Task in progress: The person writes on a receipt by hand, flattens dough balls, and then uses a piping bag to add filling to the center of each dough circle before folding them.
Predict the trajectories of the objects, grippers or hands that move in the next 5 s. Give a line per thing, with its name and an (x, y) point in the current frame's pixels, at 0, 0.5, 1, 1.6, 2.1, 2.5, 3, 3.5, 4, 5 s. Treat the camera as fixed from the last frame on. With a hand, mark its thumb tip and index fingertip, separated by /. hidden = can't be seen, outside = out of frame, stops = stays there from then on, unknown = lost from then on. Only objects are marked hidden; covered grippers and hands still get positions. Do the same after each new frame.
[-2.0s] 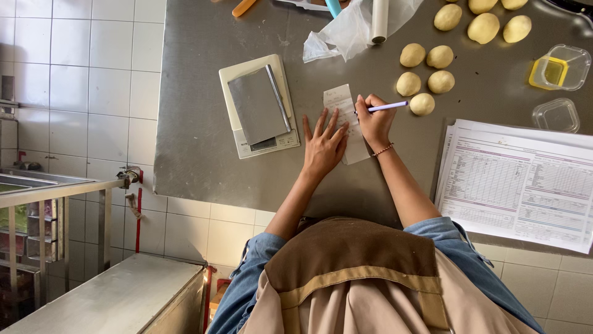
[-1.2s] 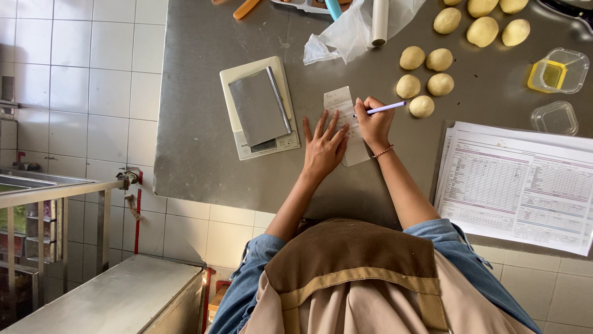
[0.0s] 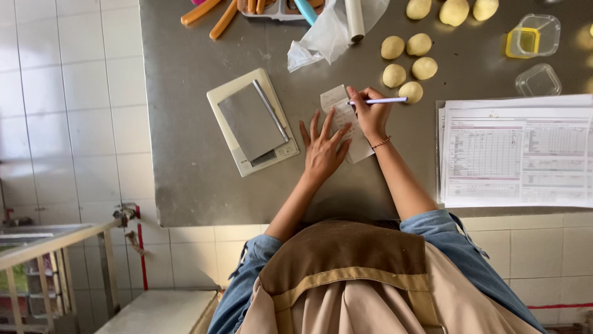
purple pen: (378, 101) (379, 101) (373, 103) (376, 102) (376, 103) (390, 105) stops
left hand: (348, 142)/(349, 126) (354, 144)/(344, 118) (356, 144)/(346, 117) (356, 144)/(346, 118) (356, 145)/(347, 118) (355, 145)/(335, 117) (356, 146)/(338, 115) (331, 146)/(347, 124) (340, 152)/(343, 157) (340, 155)/(339, 161)
right hand: (350, 90)/(355, 102) (354, 93)/(362, 109) (350, 97)/(361, 110) (354, 97)/(365, 110) (356, 98)/(367, 112) (368, 90)/(371, 107) (368, 86)/(367, 100) stops

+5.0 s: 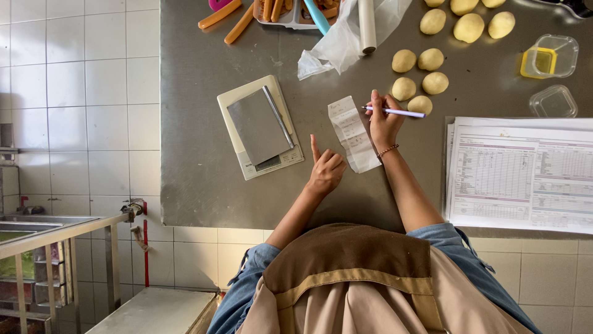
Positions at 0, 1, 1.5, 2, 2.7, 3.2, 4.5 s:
left hand: (341, 160)/(339, 166) (342, 160)/(340, 165) (341, 154)/(344, 153) (362, 155)/(359, 127) (362, 155)/(359, 128) (351, 145)/(337, 120) (351, 148)/(341, 133)
right hand: (374, 92)/(372, 108) (374, 93)/(371, 108) (368, 95)/(370, 109) (363, 104)/(371, 120) (365, 104)/(373, 118) (379, 96)/(383, 112) (355, 108)/(365, 123)

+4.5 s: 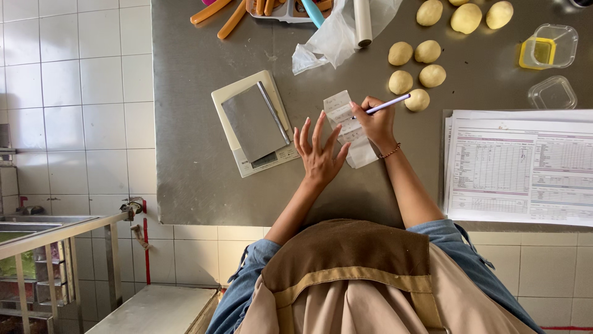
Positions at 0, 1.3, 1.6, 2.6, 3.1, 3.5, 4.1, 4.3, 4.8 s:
left hand: (349, 142)/(339, 128) (347, 142)/(335, 123) (324, 142)/(332, 121) (338, 148)/(332, 161) (336, 150)/(336, 156) (335, 150)/(335, 154) (324, 146)/(339, 124) (329, 144)/(343, 133) (335, 149)/(335, 160)
right hand: (352, 102)/(363, 117) (350, 108)/(362, 119) (348, 110)/(362, 121) (348, 110)/(362, 121) (347, 111)/(363, 120) (354, 107)/(366, 121) (349, 114)/(363, 124) stops

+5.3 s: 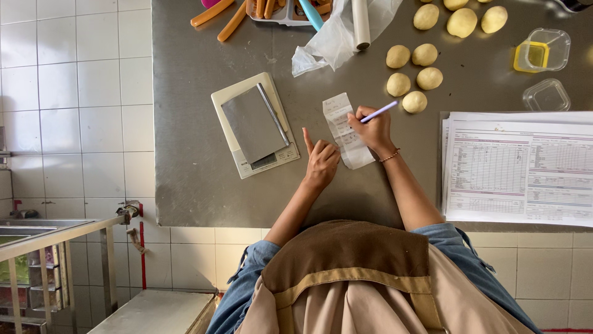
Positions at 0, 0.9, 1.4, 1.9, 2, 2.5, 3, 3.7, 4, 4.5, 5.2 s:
purple pen: (374, 114) (375, 123) (376, 122) (375, 122) (375, 121) (390, 123) (380, 123) stops
left hand: (337, 152)/(337, 156) (326, 145)/(339, 129) (336, 150)/(331, 161) (337, 151)/(335, 158) (336, 151)/(334, 158) (341, 148)/(342, 148) (327, 147)/(340, 133) (337, 151)/(332, 164) (334, 151)/(333, 164) (336, 153)/(336, 158) (329, 150)/(350, 137)
right hand: (349, 115)/(364, 126) (350, 120)/(365, 132) (351, 121)/(365, 132) (350, 121)/(365, 132) (350, 120)/(365, 132) (361, 121)/(373, 133) (355, 123)/(368, 134) stops

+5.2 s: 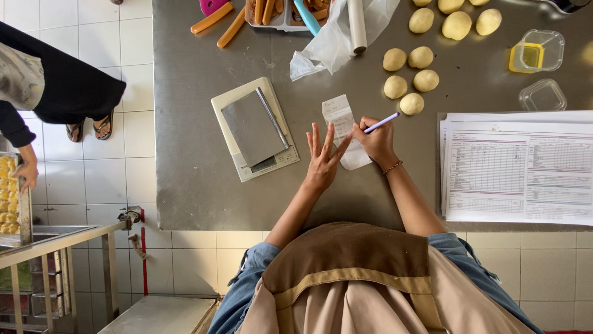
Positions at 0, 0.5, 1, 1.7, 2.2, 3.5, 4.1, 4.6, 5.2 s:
purple pen: (378, 123) (378, 123) (379, 123) (377, 125) (377, 124) (378, 109) (379, 110) (380, 109) (359, 121)
paper receipt: (346, 132) (346, 132) (346, 132) (346, 132) (346, 132) (346, 132) (346, 132) (346, 132) (336, 141)
left hand: (328, 151)/(350, 138) (338, 153)/(334, 164) (334, 152)/(332, 165) (327, 148)/(340, 134) (333, 153)/(331, 165) (323, 150)/(343, 131) (335, 151)/(330, 164) (333, 153)/(334, 162) (349, 164)/(339, 134)
right hand: (354, 124)/(367, 135) (353, 125)/(367, 136) (355, 124)/(368, 136) (353, 128)/(367, 139) (353, 129)/(368, 138) (356, 105)/(367, 117) (356, 105)/(366, 118) (357, 106)/(368, 118) (354, 132)/(363, 116)

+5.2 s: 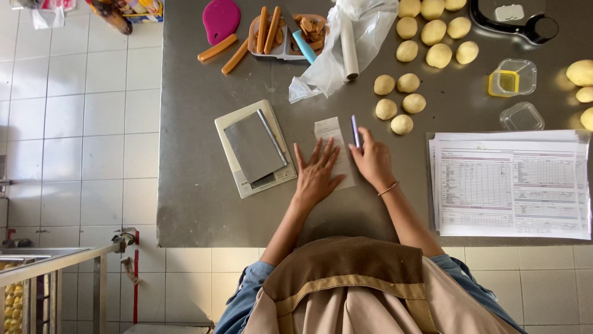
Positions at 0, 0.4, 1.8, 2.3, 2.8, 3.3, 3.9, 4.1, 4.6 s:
purple pen: (356, 135) (344, 135) (329, 102) (339, 106) stops
paper receipt: (334, 153) (321, 145) (317, 110) (319, 121) stops
dough ball: hidden hidden hidden hidden outside outside (371, 124) (365, 121) (370, 142)
dough ball: hidden hidden outside outside outside outside outside outside (391, 128)
left hand: (346, 175)/(337, 146) (329, 170)/(320, 138) (359, 119)/(341, 95) (369, 140)/(362, 131) (374, 143)/(366, 127) (390, 79)/(365, 58) (380, 131)/(371, 108) (372, 130)/(359, 105) (373, 164)/(367, 129)
right hand: (350, 144)/(359, 130) (341, 148)/(348, 132) (500, 42)/(527, 13) outside outside outside outside outside (400, 156)/(389, 144)

